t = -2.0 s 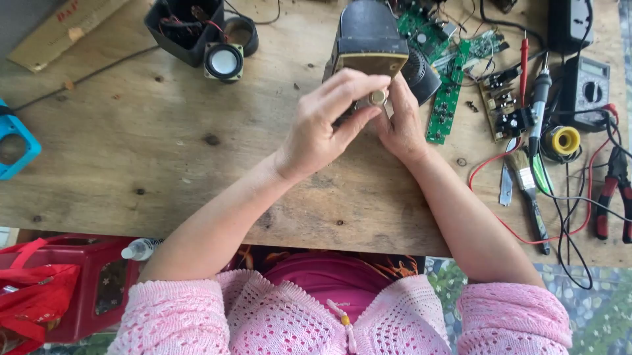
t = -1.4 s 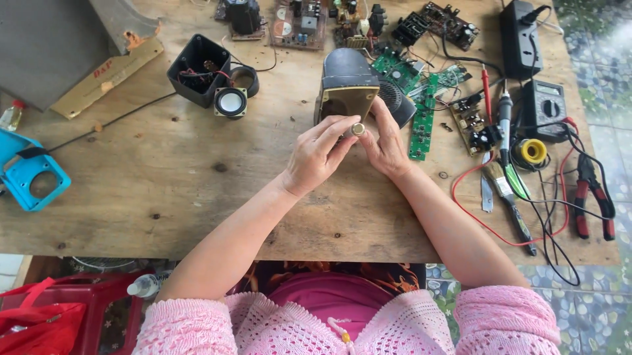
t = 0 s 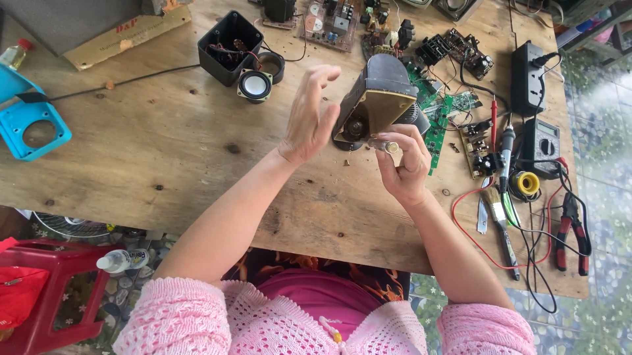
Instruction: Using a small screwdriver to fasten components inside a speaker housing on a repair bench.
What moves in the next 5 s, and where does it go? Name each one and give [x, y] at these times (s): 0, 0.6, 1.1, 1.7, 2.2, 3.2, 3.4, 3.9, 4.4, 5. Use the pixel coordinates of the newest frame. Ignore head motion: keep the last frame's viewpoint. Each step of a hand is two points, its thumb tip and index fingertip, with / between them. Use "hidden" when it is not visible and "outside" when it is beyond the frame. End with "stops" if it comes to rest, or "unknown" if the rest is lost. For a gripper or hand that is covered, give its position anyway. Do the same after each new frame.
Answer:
small clear screwdriver with brass cap: [382, 145] [377, 149] [376, 150] [376, 149] [378, 149] [381, 144] [381, 139] [381, 138] [381, 132] [384, 128]
left hand: [336, 105]/[340, 71] [358, 118]/[360, 76] [355, 115]/[361, 80] [357, 116]/[357, 78] [354, 136]/[355, 76] [362, 138]/[351, 76] [359, 137]/[353, 77] [358, 140]/[353, 78] stops
right hand: [380, 147]/[382, 135] [373, 150]/[375, 136] [365, 155]/[379, 140] [373, 151]/[378, 141] [373, 149]/[384, 142] [379, 146]/[391, 138] [381, 142]/[392, 130] [388, 139]/[392, 125] [384, 131]/[391, 115] [376, 115]/[400, 122]

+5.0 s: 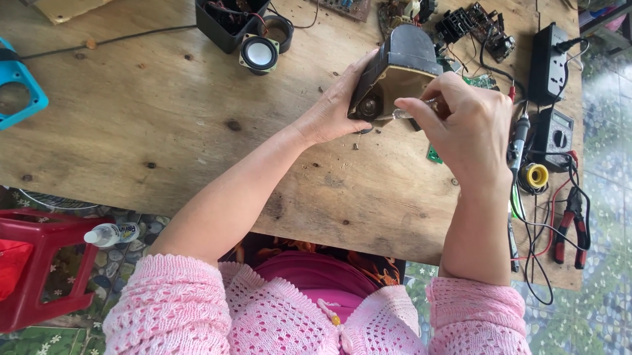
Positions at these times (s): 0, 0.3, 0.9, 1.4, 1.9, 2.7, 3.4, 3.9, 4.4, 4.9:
right hand: [400, 98]/[426, 107] [407, 94]/[411, 88] [413, 99]/[407, 88] [415, 97]/[412, 84] [413, 103]/[410, 96] [416, 105]/[410, 98] [419, 105]/[405, 100] [405, 98]/[411, 90] [405, 95]/[423, 93] [408, 97]/[424, 94]

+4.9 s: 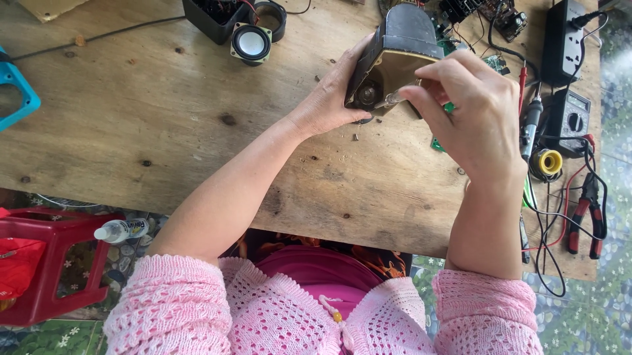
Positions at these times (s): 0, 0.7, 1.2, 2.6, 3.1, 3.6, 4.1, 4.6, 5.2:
small clear screwdriver with brass cap: [396, 97] [400, 95] [402, 97] [412, 96] [408, 97] [415, 73] [423, 48] [401, 58] [413, 49]
dark grey speaker housing: [394, 56] [394, 57] [395, 57] [397, 59] [397, 61] [396, 53] [399, 41] stops
left hand: [374, 118]/[372, 35] [380, 116]/[373, 35] [377, 116]/[372, 36] [377, 115]/[378, 34] [375, 113]/[378, 34] [373, 108]/[384, 27] [378, 95]/[384, 14] [379, 83]/[385, 11] [377, 89]/[382, 12]
right hand: [404, 84]/[421, 80] [405, 89]/[417, 80] [413, 96]/[413, 77] [417, 98]/[412, 83] [422, 101]/[404, 87] [406, 75]/[421, 64] [417, 51]/[422, 37] [415, 76]/[399, 44] [425, 65]/[413, 31]

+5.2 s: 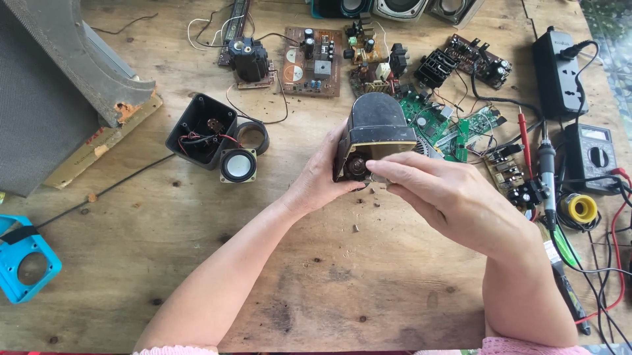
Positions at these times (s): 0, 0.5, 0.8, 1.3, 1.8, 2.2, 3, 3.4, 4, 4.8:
small clear screwdriver with brass cap: [377, 177] [382, 171] [386, 182] [389, 174] [395, 171] [389, 181] [389, 182] [393, 170] [398, 184] [399, 171]
left hand: [363, 183]/[350, 118] [365, 184]/[348, 120] [364, 183]/[350, 117] [364, 185]/[349, 119] [365, 184]/[350, 122] [364, 184]/[349, 122] [364, 183]/[350, 124] [367, 182]/[354, 127] [367, 184]/[353, 128] [362, 182]/[357, 132]
right hand: [394, 189]/[372, 163] [391, 172]/[387, 149] [395, 191]/[390, 171] [397, 178]/[393, 159] [379, 178]/[406, 167] [397, 185]/[387, 166] [396, 186]/[382, 166] [384, 178]/[399, 164] [410, 188]/[395, 172] [387, 176]/[411, 168]

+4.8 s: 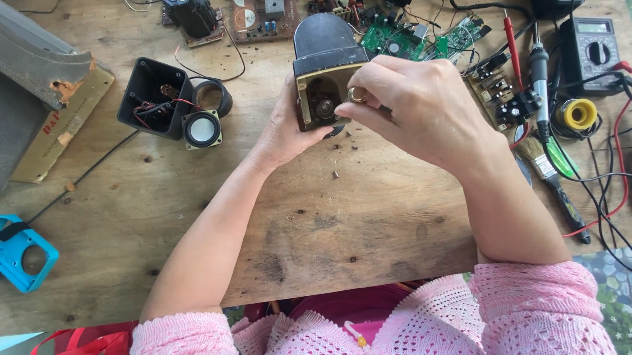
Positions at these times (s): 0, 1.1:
left hand: [332, 125]/[314, 69] [331, 125]/[313, 84]
right hand: [340, 107]/[365, 94] [324, 103]/[371, 101]

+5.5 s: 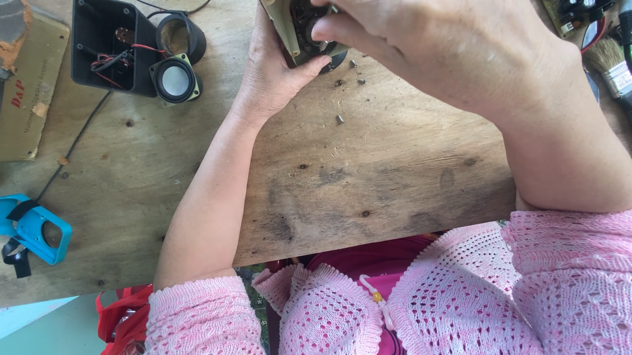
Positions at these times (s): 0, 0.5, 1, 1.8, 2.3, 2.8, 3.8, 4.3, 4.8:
dark grey speaker housing: [296, 24] [294, 25] [292, 26] [275, 9] [290, 43] [277, 15] [272, 11] [273, 13] [289, 42]

